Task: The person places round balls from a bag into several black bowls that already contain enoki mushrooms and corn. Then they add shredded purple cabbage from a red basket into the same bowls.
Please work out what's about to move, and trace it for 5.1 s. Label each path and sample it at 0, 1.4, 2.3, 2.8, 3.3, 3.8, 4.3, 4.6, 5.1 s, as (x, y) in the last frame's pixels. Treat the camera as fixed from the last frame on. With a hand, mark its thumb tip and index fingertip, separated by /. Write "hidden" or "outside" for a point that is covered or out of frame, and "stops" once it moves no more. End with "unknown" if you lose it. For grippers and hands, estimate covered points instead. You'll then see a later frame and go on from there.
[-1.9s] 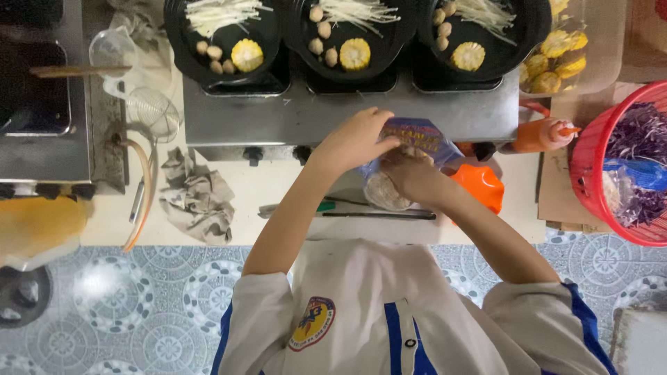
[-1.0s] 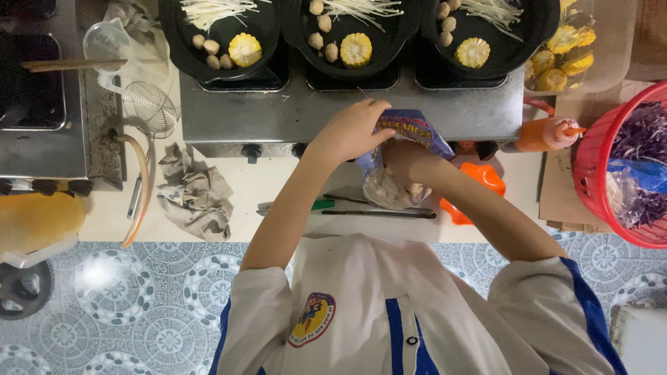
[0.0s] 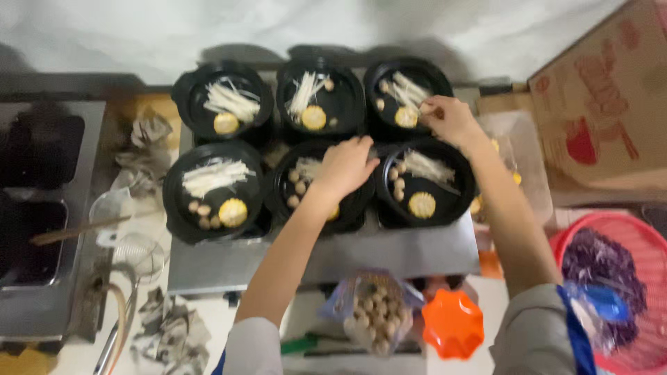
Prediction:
handful of seafood balls: (425, 108) (374, 110) stops
handful of seafood balls: hidden hidden hidden (358, 313) (359, 328) (334, 280) (224, 122) (224, 120) (224, 134)
left hand: (378, 162)/(368, 148) (342, 333)/(331, 293) (305, 356)/(306, 345) (302, 354)/(304, 343) (302, 356)/(300, 340) (241, 312)/(232, 298) (149, 198)/(139, 188) (154, 190)/(145, 181) (154, 181)/(143, 172)
right hand: (422, 119)/(424, 107) (377, 349)/(370, 338) (350, 343)/(343, 317) (355, 348)/(344, 333) (354, 371)/(337, 353) (306, 341)/(286, 315) (183, 136)/(180, 127) (192, 125)/(192, 122) (190, 128)/(194, 123)

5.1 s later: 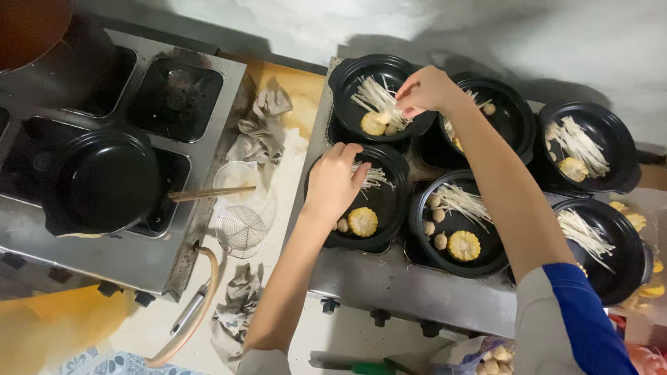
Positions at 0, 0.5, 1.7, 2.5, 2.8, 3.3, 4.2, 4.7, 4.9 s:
blue and clear bag of seafood balls: (488, 358) (488, 358) (465, 364) (455, 343) (446, 344) outside outside outside outside
handful of seafood balls: (397, 119) (383, 132) (383, 132) (383, 132) (383, 132) (383, 132) (383, 132) hidden hidden
left hand: (367, 165)/(359, 151) (367, 174)/(362, 160) outside outside outside outside outside outside outside
right hand: (400, 105)/(400, 100) (404, 109)/(398, 97) outside outside outside outside outside outside outside

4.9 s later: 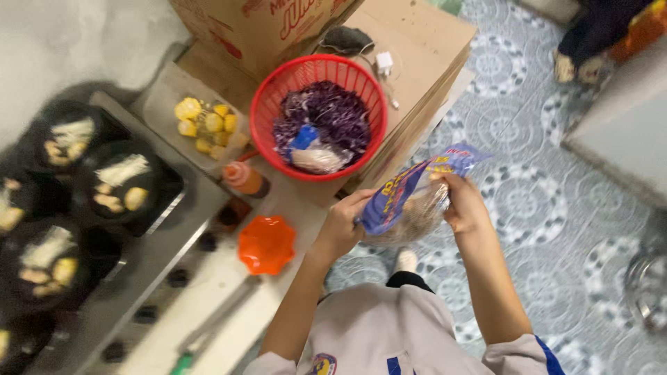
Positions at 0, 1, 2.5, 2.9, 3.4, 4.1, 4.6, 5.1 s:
blue and clear bag of seafood balls: (412, 198) outside (330, 20) (322, 118) (299, 178) (338, 52) outside outside
left hand: (371, 215)/(379, 198) outside (316, 69)/(305, 65) (315, 169)/(307, 162) (316, 214)/(311, 213) (318, 86)/(310, 82) outside outside/(303, 3)
right hand: (441, 175)/(437, 172) outside outside (284, 80)/(276, 78) (274, 149)/(265, 150) (339, 22)/(318, 1) outside outside

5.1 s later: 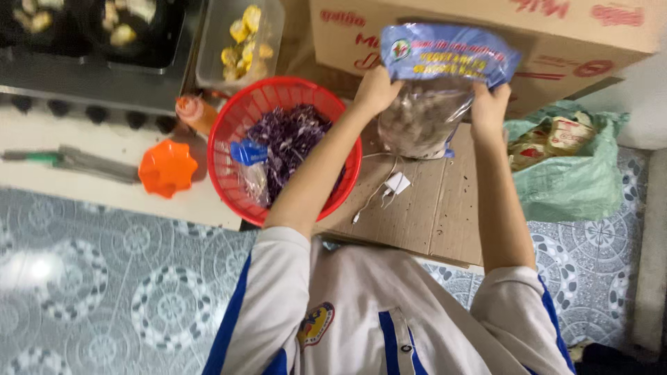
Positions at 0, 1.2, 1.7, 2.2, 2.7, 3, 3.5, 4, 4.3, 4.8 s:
blue and clear bag of seafood balls: (436, 92) (395, 98) (395, 98) (395, 98) (395, 98) hidden hidden hidden hidden hidden
red basket of purple cabbage: (285, 152) (285, 152) (283, 145) (281, 163) (113, 187) (31, 204) outside (13, 148) (9, 143) (35, 152)
left hand: (412, 78)/(397, 75) (250, 177)/(237, 177) (275, 191)/(272, 174) (252, 220)/(255, 210) (160, 262)/(158, 249) (100, 267)/(101, 256) (57, 226)/(58, 218) (38, 207)/(46, 205) (19, 201)/(30, 191) (25, 196)/(44, 195)
right hand: (475, 69)/(478, 62) (297, 178)/(286, 148) (307, 178)/(308, 155) (285, 218)/(273, 177) (151, 201)/(130, 197) (43, 202)/(18, 196) (39, 153)/(18, 144) (46, 158)/(34, 152) outside outside/(4, 107)

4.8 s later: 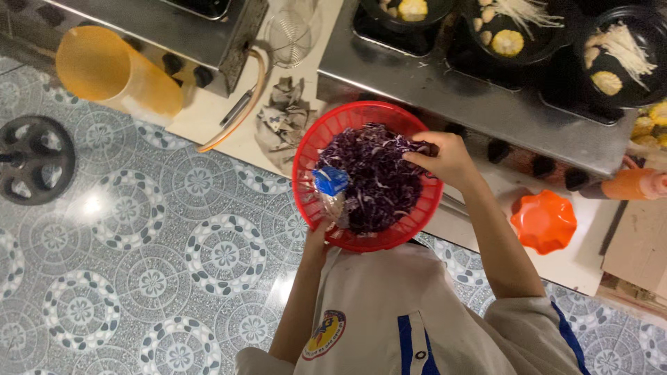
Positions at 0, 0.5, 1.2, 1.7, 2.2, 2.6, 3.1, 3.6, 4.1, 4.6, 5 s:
handful of shredded purple cabbage: (415, 149) (397, 154) (482, 75) (532, 23) (512, 38) (522, 37) (537, 35) stops
handful of shredded purple cabbage: hidden hidden hidden hidden hidden hidden hidden (391, 168) (392, 163) (452, 118) outside
left hand: (329, 215)/(331, 211) (336, 151)/(313, 130) (410, 102)/(408, 78) (440, 115)/(439, 95) (441, 112)/(438, 95) (403, 118)/(398, 107) (350, 145)/(355, 135) (362, 149)/(363, 136) (366, 144)/(365, 133) (418, 115)/(418, 103) (470, 80)/(468, 73)
right hand: (407, 157)/(410, 141) (389, 162)/(393, 149) (485, 79)/(486, 72) (517, 26)/(528, 5) (520, 35)/(518, 27) (504, 39)/(505, 33) (379, 190)/(364, 173) (385, 178)/(383, 163) (388, 173)/(389, 159) (454, 130)/(458, 117) (595, 17)/outside

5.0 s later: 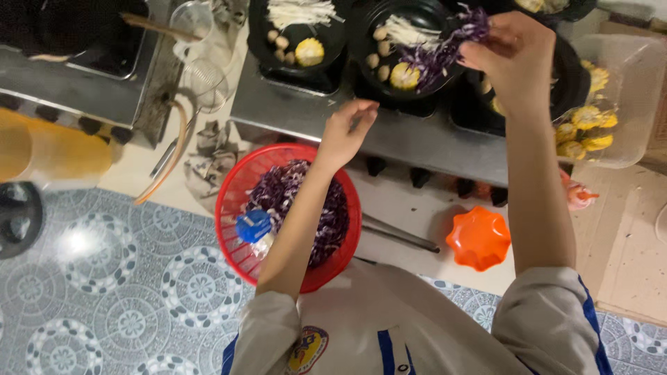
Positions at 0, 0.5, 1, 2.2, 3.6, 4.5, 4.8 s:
handful of shredded purple cabbage: (465, 33) (417, 55) (431, 60) (431, 60) hidden hidden hidden
handful of shredded purple cabbage: hidden hidden hidden (306, 195) (430, 49) (429, 54) (430, 55)
left hand: (373, 113)/(373, 104) (368, 122)/(369, 116) (337, 133)/(335, 126) (305, 203)/(301, 186) (408, 53)/(406, 46) (428, 69)/(423, 59) (418, 83)/(420, 67)
right hand: (463, 51)/(471, 33) (430, 63)/(424, 53) (395, 97)/(396, 97) (311, 207)/(313, 195) (433, 42)/(439, 35) (428, 69)/(431, 48) (442, 65)/(435, 44)

